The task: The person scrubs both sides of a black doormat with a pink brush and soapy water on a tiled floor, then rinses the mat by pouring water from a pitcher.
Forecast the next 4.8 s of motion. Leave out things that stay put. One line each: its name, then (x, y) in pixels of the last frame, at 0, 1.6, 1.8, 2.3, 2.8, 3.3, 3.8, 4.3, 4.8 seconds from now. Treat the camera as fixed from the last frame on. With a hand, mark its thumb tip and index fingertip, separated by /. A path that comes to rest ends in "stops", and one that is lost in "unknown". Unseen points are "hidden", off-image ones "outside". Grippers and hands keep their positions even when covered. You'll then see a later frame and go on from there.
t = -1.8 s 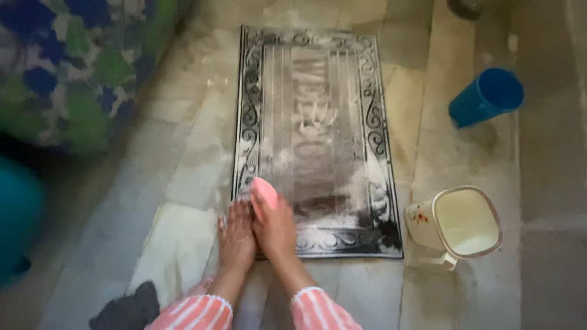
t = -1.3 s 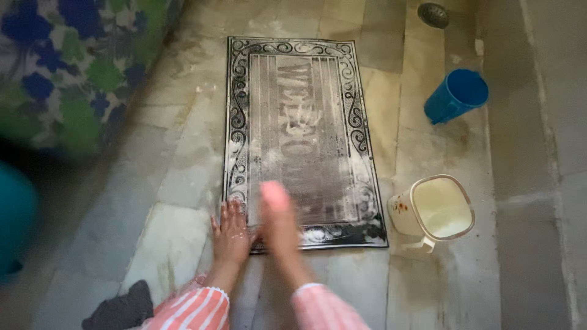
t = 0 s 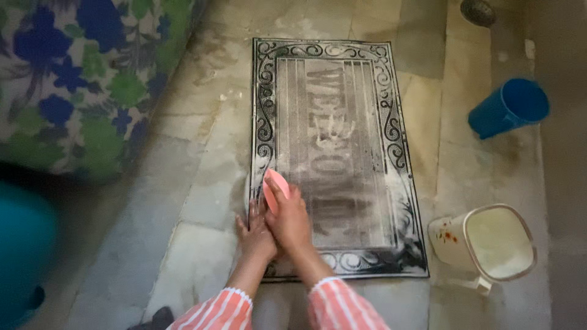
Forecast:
pink scrub brush: (276, 189) (312, 208) (338, 219) (387, 263) stops
cream floral plastic pitcher: (482, 244) (482, 244) (482, 244) (482, 244) (487, 255) (447, 231) (446, 259) (432, 199) (451, 241)
left hand: (289, 243)/(270, 192) (292, 263)/(272, 201) (292, 264)/(273, 203) (333, 251)/(330, 216) (344, 266)/(354, 245) (333, 254)/(334, 222) (330, 250)/(330, 216) (306, 220)/(304, 190) (308, 216)/(305, 188)
right hand: (279, 186)/(280, 176) (309, 221)/(307, 204) (341, 229)/(345, 212) (423, 270)/(434, 258) (503, 274)/(498, 288) (488, 244)/(484, 244) (452, 242)/(470, 243) (484, 210)/(480, 214) (455, 208)/(481, 216)

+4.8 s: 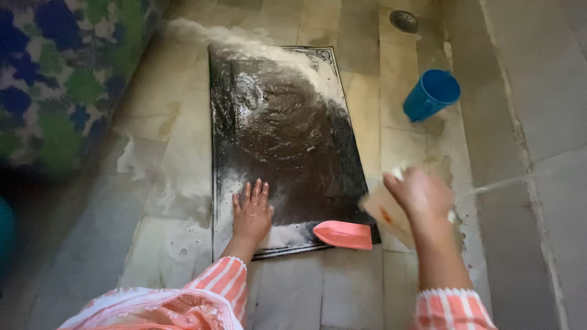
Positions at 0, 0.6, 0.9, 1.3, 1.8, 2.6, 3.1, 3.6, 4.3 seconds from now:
black rubber doormat: (285, 145) (285, 145) (285, 145) (285, 145) (275, 139) (289, 184) stops
pink scrub brush: (344, 235) (344, 235) (344, 235) (328, 232) (355, 186) (337, 184) (273, 207) (300, 137) (295, 115)
cream floral plastic pitcher: (390, 209) (422, 190) (424, 196) stops
left hand: (271, 210)/(265, 184) (270, 207)/(260, 182) (271, 212)/(262, 187) (286, 270)/(295, 224) (287, 202)/(291, 199) (310, 299)/(317, 295) (241, 214)/(231, 190) stops
right hand: (385, 178)/(406, 183) (445, 205)/(432, 208) (424, 238)/(417, 242) (319, 245)/(332, 214) (346, 201)/(371, 178) (329, 203)/(352, 176) (268, 211)/(271, 206) (298, 150)/(300, 126) (286, 121)/(289, 113)

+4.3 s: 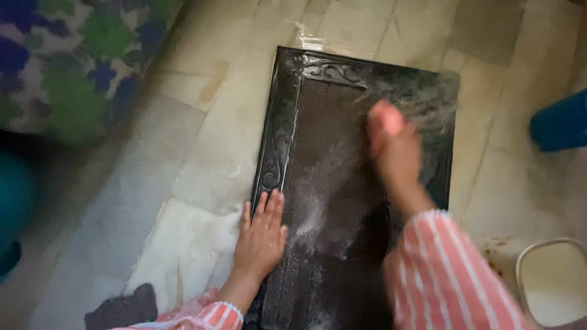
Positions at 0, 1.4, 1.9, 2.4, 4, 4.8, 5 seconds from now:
pink scrub brush: (386, 122) (308, 122) (405, 101) (435, 131) (371, 146) (302, 193) (425, 186)
right hand: (372, 129)/(379, 119) (303, 133)/(320, 117) (402, 99)/(392, 99) (421, 126)/(420, 114) (372, 159)/(364, 143) (312, 211)/(308, 188) (411, 189)/(410, 184)

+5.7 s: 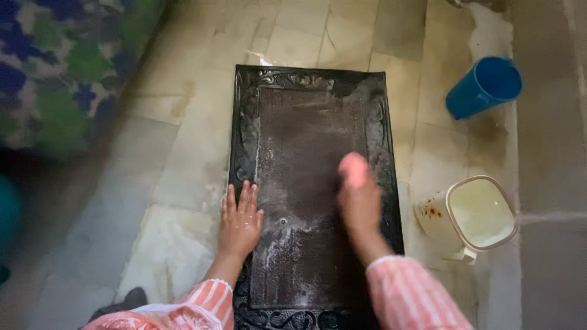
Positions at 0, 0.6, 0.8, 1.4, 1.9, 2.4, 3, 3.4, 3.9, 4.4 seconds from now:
black rubber doormat: (312, 188) (317, 197) (317, 184) (333, 146) (333, 146) (333, 146) (316, 159) (320, 161) (323, 163) (344, 158)
pink scrub brush: (355, 171) (278, 262) (276, 217) (262, 168) (307, 115) (302, 161) (400, 243) outside stops
cream floral plastic pitcher: (467, 215) (467, 215) (467, 215) (467, 215) (467, 215) (467, 215) (467, 215) (482, 227) (423, 220) (315, 240)
left hand: (261, 211)/(253, 186) (234, 193)/(226, 183) (236, 175)/(232, 165) (224, 206)/(207, 188) (225, 211)/(207, 190) (227, 210)/(208, 190) (218, 193)/(207, 184) (222, 164)/(218, 159) (219, 201)/(221, 180) (266, 184)/(252, 166)
right hand: (348, 175)/(354, 174) (291, 275)/(274, 267) (285, 233)/(271, 225) (266, 185)/(269, 165) (318, 131)/(324, 122) (319, 190)/(311, 168) (385, 239)/(399, 216) (468, 259)/(468, 247) (444, 243)/(436, 236) (318, 263)/(323, 258)

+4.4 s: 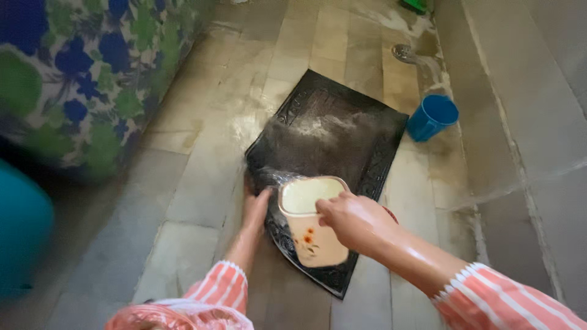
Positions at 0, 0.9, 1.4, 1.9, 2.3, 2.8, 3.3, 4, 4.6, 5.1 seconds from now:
black rubber doormat: (326, 165) (322, 160) (318, 166) (328, 153) (301, 153) (303, 153) (301, 154) (300, 154) (300, 138) (255, 180)
pink scrub brush: (410, 241) (410, 241) (410, 241) (410, 241) (410, 241) (410, 241) (410, 241) (392, 222) (380, 226) (379, 223)
cream floral plastic pitcher: (316, 220) (372, 241) (389, 265) (426, 208) (425, 239) (401, 189) (438, 223) (451, 226) stops
left hand: (267, 189)/(252, 177) (305, 207)/(308, 208) (295, 216)/(295, 215) (301, 151)/(296, 145) (258, 164)/(254, 159) (264, 162)/(259, 159) (270, 171)/(259, 166) (251, 162)/(244, 155) (260, 135)/(262, 125) (166, 179)/(171, 168)
right hand: (326, 223)/(329, 219) (376, 243)/(381, 239) (394, 237)/(391, 232) (433, 200)/(422, 185) (430, 239)/(417, 228) (394, 183)/(385, 178) (447, 216)/(451, 216) (379, 235)/(398, 214) (373, 241)/(392, 221) (373, 232)/(385, 216)

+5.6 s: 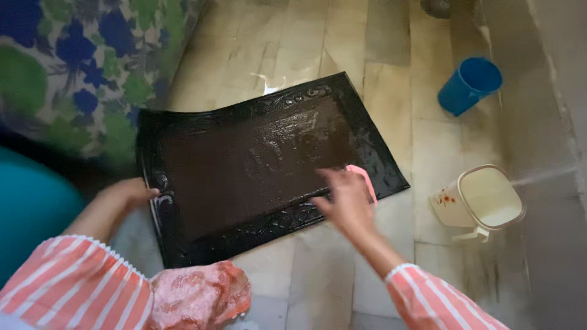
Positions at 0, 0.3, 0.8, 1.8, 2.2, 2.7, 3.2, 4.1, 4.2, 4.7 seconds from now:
black rubber doormat: (257, 170) (268, 173) stops
pink scrub brush: (363, 184) (361, 212) (361, 212) (361, 212) (361, 212) (342, 188) (287, 168) (265, 187) (262, 186) (267, 178)
left hand: (162, 191)/(149, 196) (167, 173)/(157, 164) (140, 132)/(135, 124) (260, 174)/(261, 147) (268, 184)/(275, 153) (272, 181)/(277, 152) (257, 183)/(264, 158) (224, 165)/(218, 122) (207, 180)/(197, 137) (245, 185)/(245, 150)
right hand: (312, 203)/(315, 169) (199, 235)/(163, 215) (200, 107)/(170, 76) (298, 178)/(314, 135) (345, 205)/(373, 182) (338, 205)/(359, 189) (295, 196)/(293, 180) (283, 214)/(278, 190) (279, 212)/(275, 188) (278, 214)/(268, 190)

